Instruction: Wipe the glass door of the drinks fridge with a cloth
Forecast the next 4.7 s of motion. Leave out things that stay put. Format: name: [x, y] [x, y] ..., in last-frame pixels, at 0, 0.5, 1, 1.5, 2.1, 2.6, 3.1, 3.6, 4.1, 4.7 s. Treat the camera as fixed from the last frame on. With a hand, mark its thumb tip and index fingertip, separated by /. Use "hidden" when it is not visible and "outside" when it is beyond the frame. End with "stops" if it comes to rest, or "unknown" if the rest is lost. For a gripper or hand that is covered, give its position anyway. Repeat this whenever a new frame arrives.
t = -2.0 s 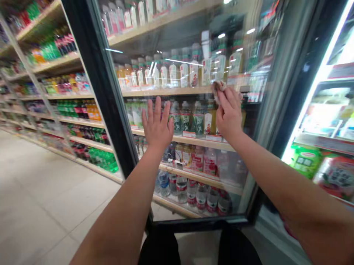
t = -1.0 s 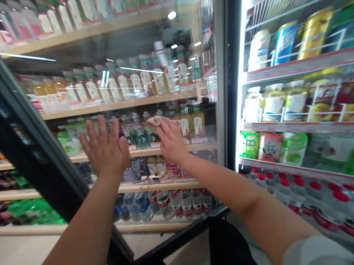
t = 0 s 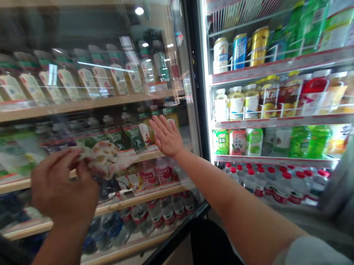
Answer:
crumpled patterned cloth: [105, 160] [113, 131] [81, 144] [20, 129] [78, 140] [105, 146] [95, 139] [52, 121] [77, 126] [80, 129]
left hand: [88, 161]/[76, 142] [130, 144]/[126, 123] [109, 160]/[101, 139] [69, 154]/[50, 125] [85, 157]/[92, 138] [101, 161]/[114, 147] [97, 161]/[114, 149] [86, 144]/[81, 116] [113, 148]/[103, 127] [118, 155]/[123, 137]

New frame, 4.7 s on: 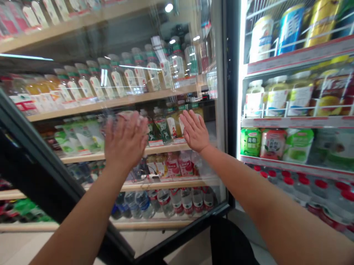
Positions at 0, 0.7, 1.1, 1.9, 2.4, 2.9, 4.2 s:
crumpled patterned cloth: [126, 117] [162, 134] [157, 137] [145, 125] [156, 140] [148, 158] [129, 118]
left hand: [151, 142]/[156, 126] [171, 148]/[167, 131] [167, 147]/[162, 131] [160, 139]/[160, 125] [162, 152]/[163, 137] [154, 166]/[151, 150] [135, 130]/[126, 108]
right hand: [183, 129]/[177, 116] [193, 124]/[191, 109] [196, 126]/[192, 111] [197, 125]/[192, 112] [197, 126]/[193, 113] [197, 126]/[193, 112] [187, 121]/[180, 108]

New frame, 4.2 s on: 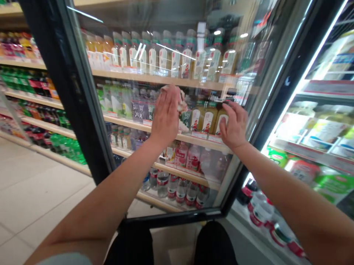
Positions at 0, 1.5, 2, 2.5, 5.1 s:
crumpled patterned cloth: [175, 98] hidden hidden hidden [191, 78]

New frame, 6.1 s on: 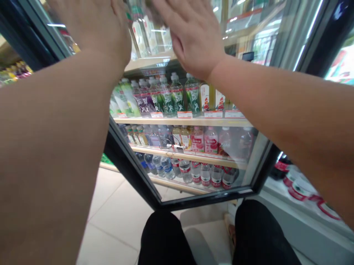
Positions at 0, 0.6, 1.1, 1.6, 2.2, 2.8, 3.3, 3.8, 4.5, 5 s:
crumpled patterned cloth: [156, 13] [162, 19] [170, 14] outside [239, 2] [246, 7] outside outside [246, 15] outside
right hand: [181, 27]/outside [182, 43]/[150, 12] [184, 46]/[155, 14] [193, 37]/outside [208, 25]/outside [219, 20]/outside [270, 16]/outside [259, 26]/outside [237, 47]/[224, 15] [248, 2]/outside

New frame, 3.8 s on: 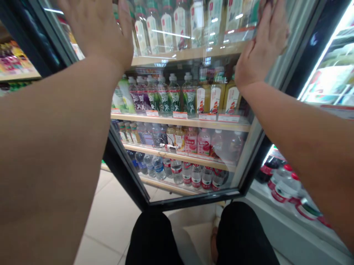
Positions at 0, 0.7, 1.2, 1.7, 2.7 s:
crumpled patterned cloth: [272, 18] [240, 34] [265, 5] [247, 12] [212, 11]
left hand: [126, 16]/outside [128, 11]/outside [124, 8]/outside [127, 9]/outside [127, 9]/outside
right hand: [251, 44]/[262, 6] [231, 59]/[221, 31] [242, 23]/outside [225, 31]/outside [207, 52]/[195, 14]

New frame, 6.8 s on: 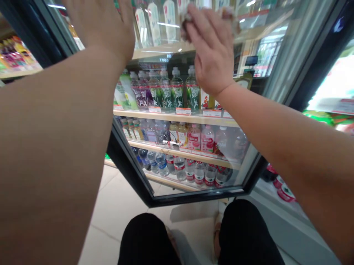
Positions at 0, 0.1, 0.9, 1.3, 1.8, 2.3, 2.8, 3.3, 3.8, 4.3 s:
crumpled patterned cloth: [209, 22] [222, 13] [208, 25] [188, 44] [210, 13] [219, 18] [234, 17] [234, 27] [229, 43] [207, 67]
left hand: [129, 5]/[124, 44] outside/[124, 20] outside outside outside outside outside [123, 25]/outside [153, 103]/[141, 71] [137, 39]/outside
right hand: [197, 53]/[183, 24] [206, 41]/[200, 6] [198, 59]/[180, 31] [184, 70]/[164, 58] [203, 53]/[182, 24] [206, 57]/[191, 29] [214, 55]/[208, 19] [215, 61]/[209, 27] [212, 71]/[201, 45] [201, 90]/[178, 85]

